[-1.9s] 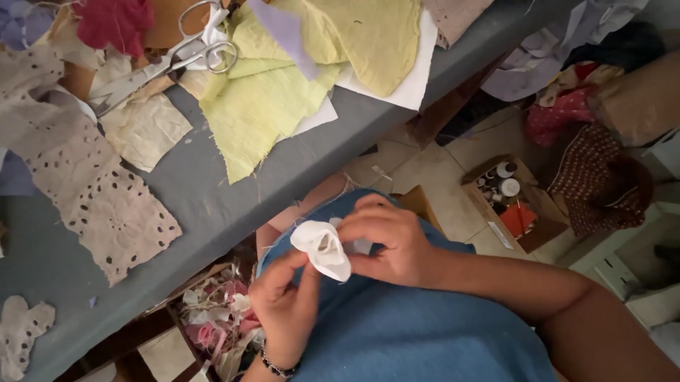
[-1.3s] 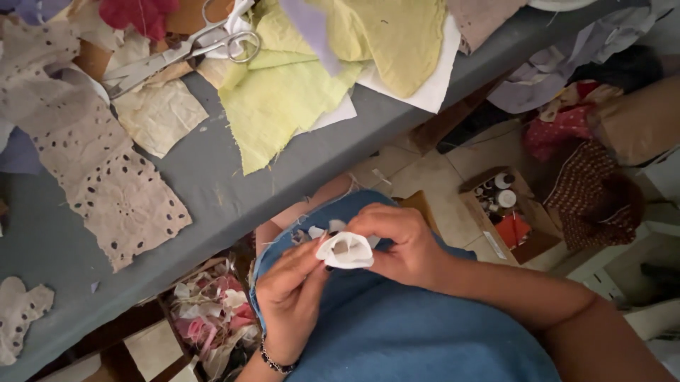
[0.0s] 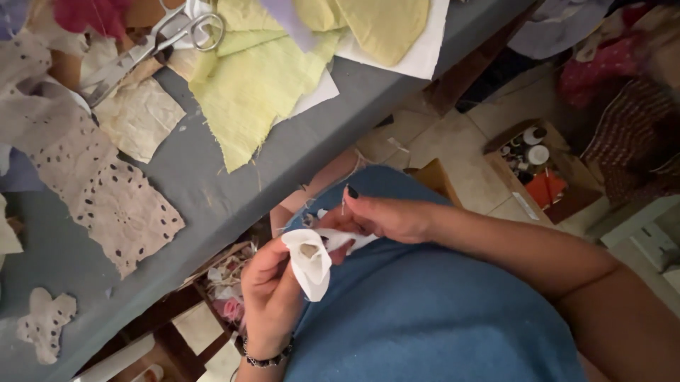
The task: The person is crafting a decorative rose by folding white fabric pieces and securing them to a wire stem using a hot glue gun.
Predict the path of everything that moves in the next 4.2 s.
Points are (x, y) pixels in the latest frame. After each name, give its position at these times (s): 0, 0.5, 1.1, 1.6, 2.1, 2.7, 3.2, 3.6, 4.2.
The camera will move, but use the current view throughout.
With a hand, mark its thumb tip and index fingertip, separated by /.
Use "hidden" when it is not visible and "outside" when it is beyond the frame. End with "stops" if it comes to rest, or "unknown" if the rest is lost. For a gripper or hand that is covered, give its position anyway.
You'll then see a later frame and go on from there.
white fabric rose on a stem: (309, 261) (277, 265) (294, 251) (316, 243) (317, 234) (308, 223) (326, 231) stops
left hand: (302, 258)/(302, 236) (279, 262)/(281, 238) (292, 253)/(291, 231) (301, 249)/(300, 229) (307, 240)/(312, 223) (297, 234)/(296, 221) (302, 243)/(301, 231) (309, 245)/(303, 234) (314, 253)/(309, 254)
right hand: (350, 192)/(312, 240) (407, 153)/(406, 171) (345, 246)/(318, 229) (324, 219)/(327, 213) (321, 215)/(325, 214) (324, 220)/(314, 219) (339, 202)/(322, 216) (324, 251)/(313, 220) (325, 238)/(312, 231)

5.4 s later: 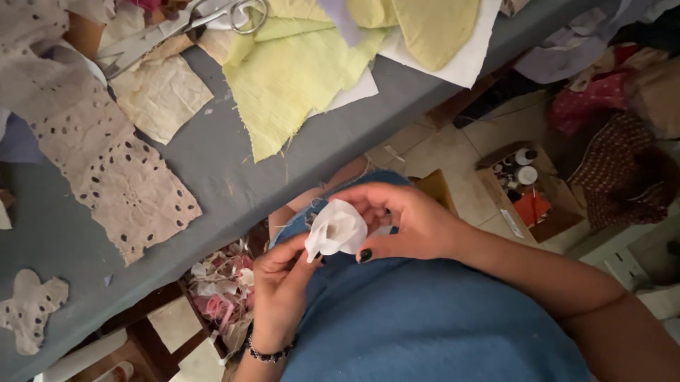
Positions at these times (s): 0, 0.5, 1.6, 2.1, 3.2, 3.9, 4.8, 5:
white fabric rose on a stem: (336, 229) (329, 232) (330, 259) (321, 222) (371, 193) (370, 199) (342, 197) (338, 198)
left hand: (317, 251)/(318, 234) (310, 250)/(311, 234) (315, 261)/(319, 248) (309, 243)/(314, 245) (350, 221)/(352, 208) (352, 225)/(353, 206) (328, 224)/(336, 218) (323, 228)/(331, 241)
right hand: (357, 254)/(333, 201) (350, 241)/(348, 234) (355, 293)/(323, 237) (352, 228)/(340, 211) (380, 247)/(394, 211) (385, 230)/(376, 239) (399, 216)/(420, 209) (410, 198)/(401, 182)

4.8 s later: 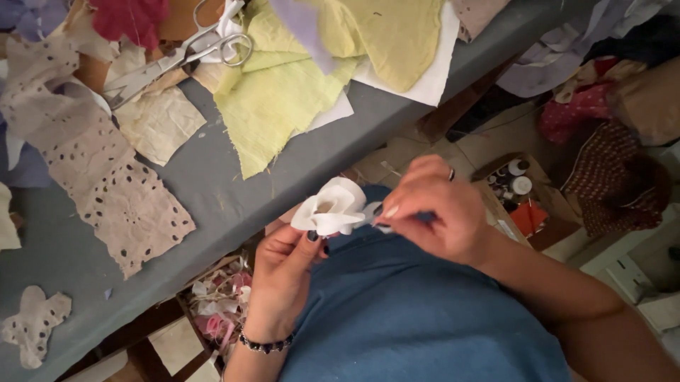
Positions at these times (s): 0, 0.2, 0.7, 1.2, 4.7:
white fabric rose on a stem: (329, 208) (325, 209) (327, 201) (343, 201) (610, 30)
left hand: (316, 234)/(325, 228) (311, 237)/(320, 250) (309, 226)/(322, 225) (329, 223)/(342, 220) (569, 43)/(574, 43)
right hand: (378, 222)/(395, 214) (387, 204)/(379, 190) (368, 220)/(363, 191) (376, 202)/(373, 194) outside

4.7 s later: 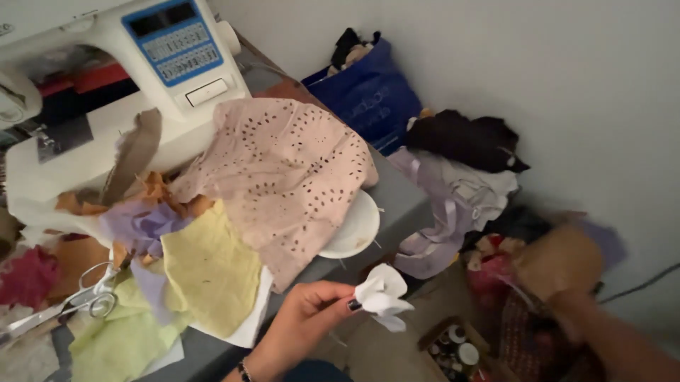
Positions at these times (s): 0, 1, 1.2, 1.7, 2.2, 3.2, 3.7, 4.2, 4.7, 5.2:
white fabric rose on a stem: (382, 294) (290, 329) (277, 334) (304, 353) (317, 366) outside outside outside outside outside
left hand: (355, 305)/(364, 301) (270, 360)/(284, 358) (258, 367)/(274, 366) outside outside outside outside outside outside outside
right hand: (537, 318)/(561, 292) outside outside outside/(463, 369) outside outside outside outside outside outside

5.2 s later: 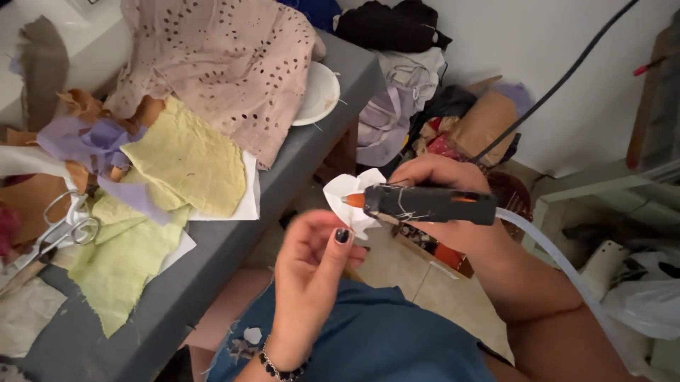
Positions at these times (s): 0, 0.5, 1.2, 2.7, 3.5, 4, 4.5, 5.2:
white fabric rose on a stem: (352, 202) (351, 206) (356, 194) (337, 187) (317, 187) (231, 222) (232, 236) (232, 235)
black hot glue gun: (425, 204) (470, 177) (488, 150) (429, 222) (429, 226) (376, 53) (350, 62) (341, 49)
left hand: (344, 234)/(344, 223) (340, 223)/(339, 198) (352, 222)/(342, 189) (332, 219)/(326, 191) (316, 217)/(306, 188) (233, 259)/(215, 212) (232, 270)/(221, 234) (233, 269)/(227, 233)
right hand: (394, 204)/(393, 186) (409, 188)/(420, 161) (422, 182)/(422, 144) (419, 208)/(426, 208) (424, 216)/(428, 214) (399, 89)/(391, 62) (382, 78)/(363, 52) (364, 64)/(359, 37)

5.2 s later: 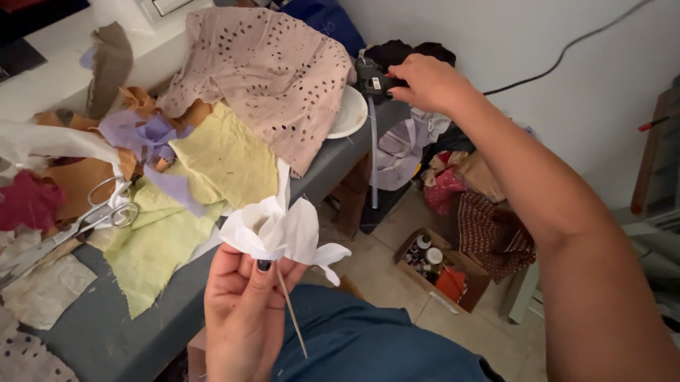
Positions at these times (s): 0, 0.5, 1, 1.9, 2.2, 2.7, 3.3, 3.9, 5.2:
white fabric rose on a stem: (268, 230) (272, 230) (270, 252) (275, 268) (278, 274) (285, 289) (279, 274) (291, 274) (284, 271)
black hot glue gun: (374, 79) (378, 80) (375, 93) stops
left hand: (267, 261)/(261, 229) (266, 261)/(261, 227) (259, 279)/(251, 256) (269, 288)/(260, 270) (272, 292)/(262, 272) (276, 303)/(268, 291) (273, 295)/(259, 279) (284, 303)/(272, 291) (274, 296)/(262, 290)
right hand: (393, 93)/(390, 70) (402, 93)/(393, 71) (314, 237)/(303, 239) (302, 256)/(292, 251) (300, 255)/(286, 254) (303, 269)/(289, 268) (318, 271)/(282, 259) (297, 280)/(281, 252) (303, 275)/(292, 265)

